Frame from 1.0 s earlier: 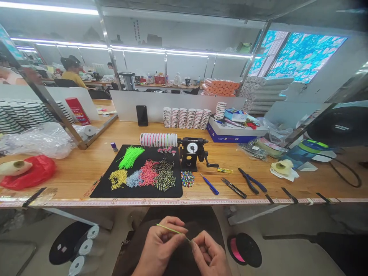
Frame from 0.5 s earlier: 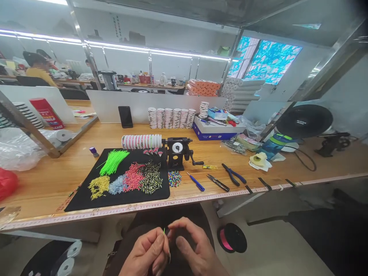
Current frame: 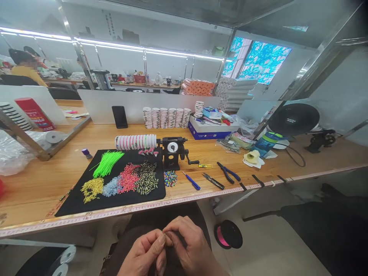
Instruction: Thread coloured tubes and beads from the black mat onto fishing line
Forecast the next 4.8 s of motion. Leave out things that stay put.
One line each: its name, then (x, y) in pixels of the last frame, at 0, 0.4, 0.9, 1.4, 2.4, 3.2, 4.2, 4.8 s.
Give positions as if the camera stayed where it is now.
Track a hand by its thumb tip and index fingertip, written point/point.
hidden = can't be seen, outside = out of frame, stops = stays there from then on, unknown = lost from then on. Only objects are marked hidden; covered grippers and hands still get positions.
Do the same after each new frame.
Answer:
thin green tube: (163, 228) (165, 227) (166, 227) (167, 227) (161, 219) (154, 215) (161, 220) (158, 222)
blue-handled needle tool: (193, 182) (193, 182) (189, 178) (178, 220) (167, 224) (161, 220) (171, 223) (172, 225)
left hand: (165, 235)/(166, 251) (163, 235)/(167, 230) (166, 227)/(166, 235) (168, 227)/(169, 237) (159, 218)/(159, 232) (152, 216)/(155, 214) (161, 220)/(159, 230) (160, 222)/(160, 226)
right hand: (170, 231)/(165, 237) (171, 237)/(169, 239) (189, 176)/(190, 177) (166, 229)/(174, 233) (169, 226)/(162, 220) (165, 223)/(158, 214) (171, 225)/(164, 226) (171, 228)/(163, 223)

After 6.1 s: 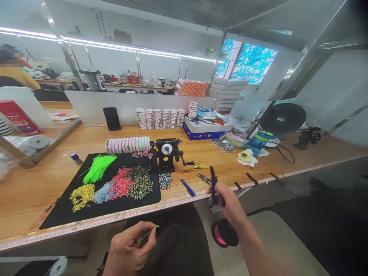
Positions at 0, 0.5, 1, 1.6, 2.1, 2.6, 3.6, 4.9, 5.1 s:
thin green tube: (151, 231) (154, 229) (164, 225) (158, 227) (164, 234) (164, 230) (160, 226) (162, 227) (163, 228)
dark blue-handled pliers: (214, 188) (166, 244) (170, 241) (219, 169) (220, 172) stops
left hand: (155, 231)/(155, 233) (155, 230)/(157, 233) (158, 234)/(164, 235) (155, 228)/(154, 244) (163, 235)/(162, 247) (164, 233)/(164, 227) (161, 230)/(160, 236) (162, 231)/(161, 239) (163, 232)/(161, 240)
right hand: (214, 185)/(208, 193) (167, 255)/(173, 266) (176, 240)/(171, 259) (216, 172)/(217, 174) (168, 234)/(165, 237) (168, 226)/(169, 237) (158, 240)/(161, 243) (164, 231)/(167, 237) (165, 235)/(167, 238)

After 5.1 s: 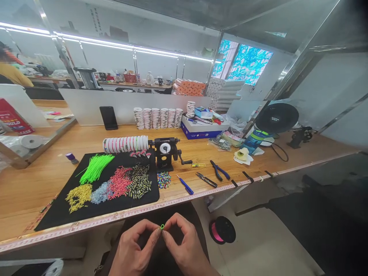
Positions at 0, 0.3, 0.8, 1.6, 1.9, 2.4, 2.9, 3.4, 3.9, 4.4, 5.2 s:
thin green tube: (162, 226) (163, 228) (163, 224) (163, 226) (163, 236) (162, 232) (165, 233) (164, 234) (165, 232) (167, 231) (172, 230)
left hand: (162, 229)/(161, 238) (162, 232)/(162, 236) (162, 227)/(161, 234) (160, 232)/(161, 238) (157, 240)/(164, 242) (158, 227)/(158, 236) (159, 232)/(160, 238) (162, 230)/(159, 239) (166, 234)/(166, 242) (162, 224)/(170, 220) (169, 235)/(172, 234)
right hand: (164, 232)/(166, 235) (165, 234)/(167, 237) (170, 228)/(166, 232) (169, 231)/(165, 236) (162, 241)/(165, 242) (167, 235)/(166, 236) (172, 237)/(169, 239) (173, 232)/(169, 237) (172, 238)/(171, 240) (171, 234)/(172, 240) (173, 233)/(175, 237)

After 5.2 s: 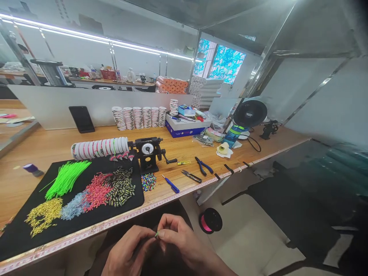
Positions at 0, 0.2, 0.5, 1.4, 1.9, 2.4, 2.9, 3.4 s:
thin green tube: (156, 235) (153, 236) (143, 244) (153, 240) (151, 239) (153, 238) stops
yellow lighter: (184, 163) (184, 163) (180, 161) (163, 220) (158, 235) stops
left hand: (154, 240)/(156, 239) (149, 237)/(149, 242) (144, 235)/(140, 248) (155, 238)/(151, 253) (152, 239)/(148, 256) (152, 237)/(148, 254) (153, 237)/(150, 257) (154, 236)/(151, 257)
right hand: (157, 238)/(159, 241) (162, 217)/(162, 221) (181, 163)/(180, 162) (159, 222)/(161, 238) (161, 217)/(159, 251) (159, 220)/(157, 251) (160, 221)/(158, 248) (160, 222)/(158, 245)

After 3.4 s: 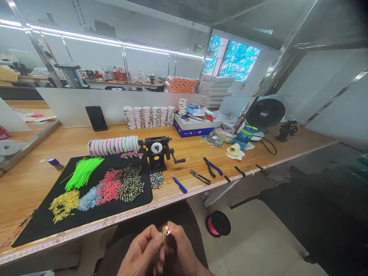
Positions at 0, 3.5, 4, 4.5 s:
thin green tube: (163, 237) hidden (145, 184) (136, 170)
yellow lighter: (168, 234) (194, 166) stops
right hand: (169, 220)/(166, 243) (156, 173)/(154, 175) (144, 177)/(143, 181) (140, 164)/(135, 161)

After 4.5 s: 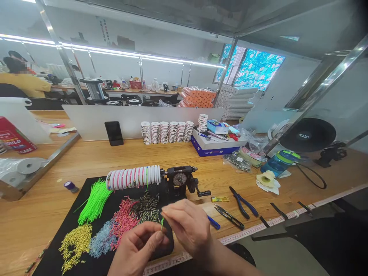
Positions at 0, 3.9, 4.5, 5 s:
left hand: (164, 230)/(165, 232) outside outside outside
right hand: (166, 214)/(162, 213) outside outside outside

